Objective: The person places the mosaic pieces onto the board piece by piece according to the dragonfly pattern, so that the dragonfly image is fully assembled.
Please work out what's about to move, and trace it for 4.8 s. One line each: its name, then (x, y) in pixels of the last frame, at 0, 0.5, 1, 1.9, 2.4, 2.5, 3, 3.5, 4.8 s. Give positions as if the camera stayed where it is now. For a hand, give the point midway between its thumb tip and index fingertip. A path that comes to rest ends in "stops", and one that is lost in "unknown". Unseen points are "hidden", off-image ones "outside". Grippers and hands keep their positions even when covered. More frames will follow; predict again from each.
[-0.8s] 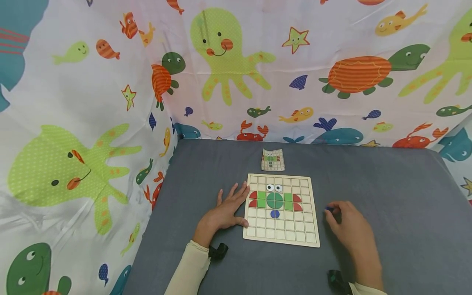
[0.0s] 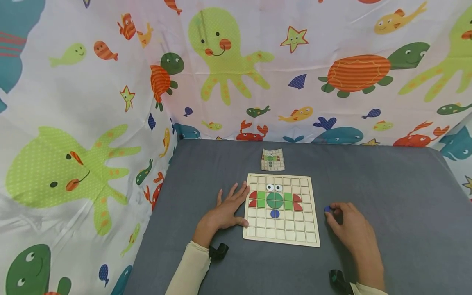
blue semicircle mosaic piece: (327, 210) (324, 210) (321, 209) (272, 224) stops
right hand: (329, 210) (327, 210) (323, 211) (275, 223) (275, 223) (275, 223) (273, 223) (273, 222) (301, 218)

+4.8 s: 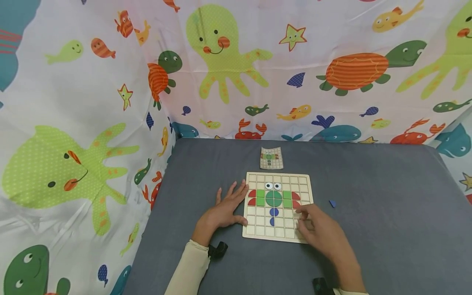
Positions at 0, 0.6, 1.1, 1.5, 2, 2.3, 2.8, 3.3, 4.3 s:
blue semicircle mosaic piece: (332, 203) (333, 204) (333, 204) (331, 205) (324, 206) (309, 210) (283, 220) (278, 221) (277, 221)
right hand: (300, 216) (328, 206) (332, 202) (329, 204) (322, 207) (309, 210) (283, 220) (278, 222) (280, 222)

